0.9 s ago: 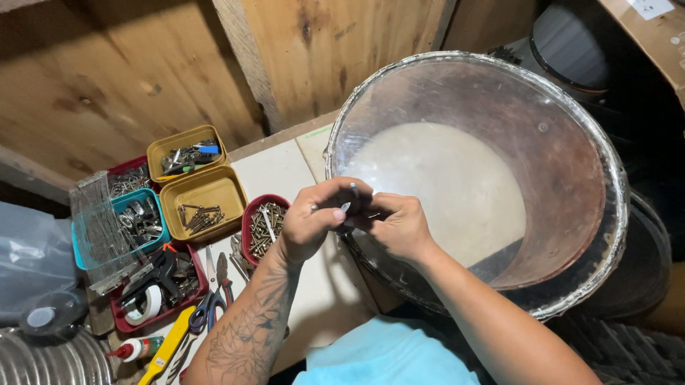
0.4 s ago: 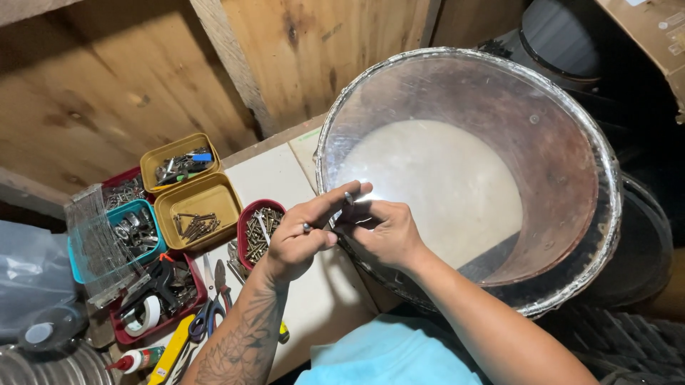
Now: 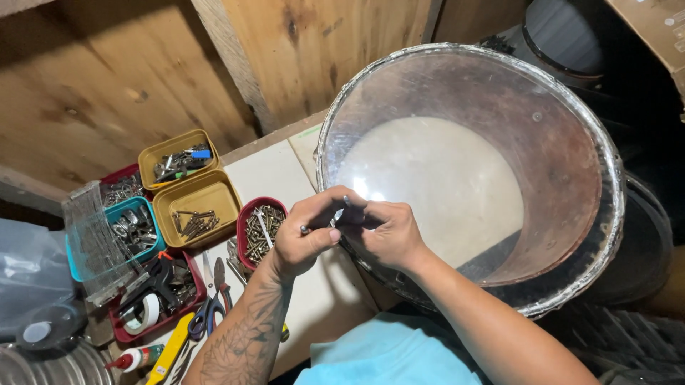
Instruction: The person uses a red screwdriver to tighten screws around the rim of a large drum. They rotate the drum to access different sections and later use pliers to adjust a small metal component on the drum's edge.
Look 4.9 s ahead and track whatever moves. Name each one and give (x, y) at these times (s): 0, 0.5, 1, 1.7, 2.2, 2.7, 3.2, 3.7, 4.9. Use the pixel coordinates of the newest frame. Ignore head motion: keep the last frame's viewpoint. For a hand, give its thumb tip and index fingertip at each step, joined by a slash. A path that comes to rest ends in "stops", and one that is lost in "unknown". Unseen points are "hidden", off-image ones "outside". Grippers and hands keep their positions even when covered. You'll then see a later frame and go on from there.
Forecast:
metal T-handle drum key: (332, 217) (337, 215) (336, 212) (336, 222) (337, 221) (337, 222) (341, 229) stops
left hand: (337, 231)/(358, 196) (348, 222)/(365, 202) (344, 219)/(365, 199) (337, 238)/(358, 194) (347, 230)/(365, 206) (340, 228)/(363, 199) (351, 244)/(366, 196) (346, 257)/(357, 190) (349, 240)/(370, 211)

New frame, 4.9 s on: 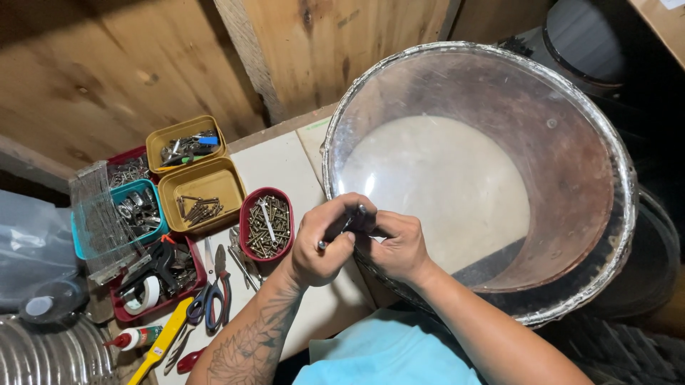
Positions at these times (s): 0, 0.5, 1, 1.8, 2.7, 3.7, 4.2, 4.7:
metal T-handle drum key: (345, 226) (345, 236) (346, 230) (351, 243) (357, 264) (362, 258) (366, 267) (381, 275)
left hand: (352, 236)/(375, 208) (351, 255)/(373, 204) (355, 240)/(380, 215) (359, 257)/(389, 229) (360, 279)/(375, 226) (375, 269)/(394, 233) (380, 279)/(401, 243) (397, 295)/(414, 242)
right hand: (350, 232)/(359, 234) (354, 234)/(359, 236) (356, 237)/(364, 238) (359, 245)/(366, 247) (372, 255)/(368, 249) (366, 260)/(371, 259) (373, 268)/(382, 267) (380, 268)/(385, 268)

